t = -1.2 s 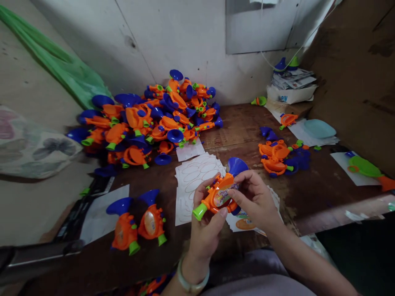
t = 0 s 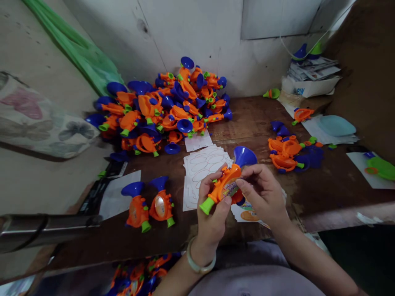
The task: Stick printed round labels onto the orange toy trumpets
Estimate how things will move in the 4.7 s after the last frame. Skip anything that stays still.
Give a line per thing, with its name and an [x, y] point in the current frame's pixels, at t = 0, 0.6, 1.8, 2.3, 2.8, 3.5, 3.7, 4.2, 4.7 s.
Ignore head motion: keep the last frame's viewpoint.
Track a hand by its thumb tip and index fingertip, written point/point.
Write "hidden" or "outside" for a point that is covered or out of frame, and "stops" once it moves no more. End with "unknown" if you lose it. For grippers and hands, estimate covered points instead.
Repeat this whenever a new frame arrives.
orange toy trumpet with blue bell: [226, 183] [225, 185] [119, 218] stops
white label backing sheet: [201, 174] [201, 174] [210, 179] [210, 200] [220, 214] [225, 202] [230, 197] [225, 194] [216, 175]
orange printed oval label: hidden hidden [222, 182] [225, 197] [230, 203] [248, 197] [257, 195] [263, 186] [250, 190]
left hand: [229, 195]/[220, 177] [229, 197]/[219, 177] [212, 180]/[205, 161] [217, 174]/[217, 167] [212, 167]/[212, 160] [220, 163]/[216, 156] [225, 160]/[220, 153] [228, 158]/[220, 152] [215, 150]/[218, 147]
right hand: [237, 181]/[241, 178] [235, 172]/[252, 153] [227, 180]/[229, 165] [236, 188]/[225, 187] [247, 201]/[237, 213] [250, 198]/[256, 178] [255, 195]/[253, 183] [257, 193]/[251, 193] [257, 190]/[253, 193]

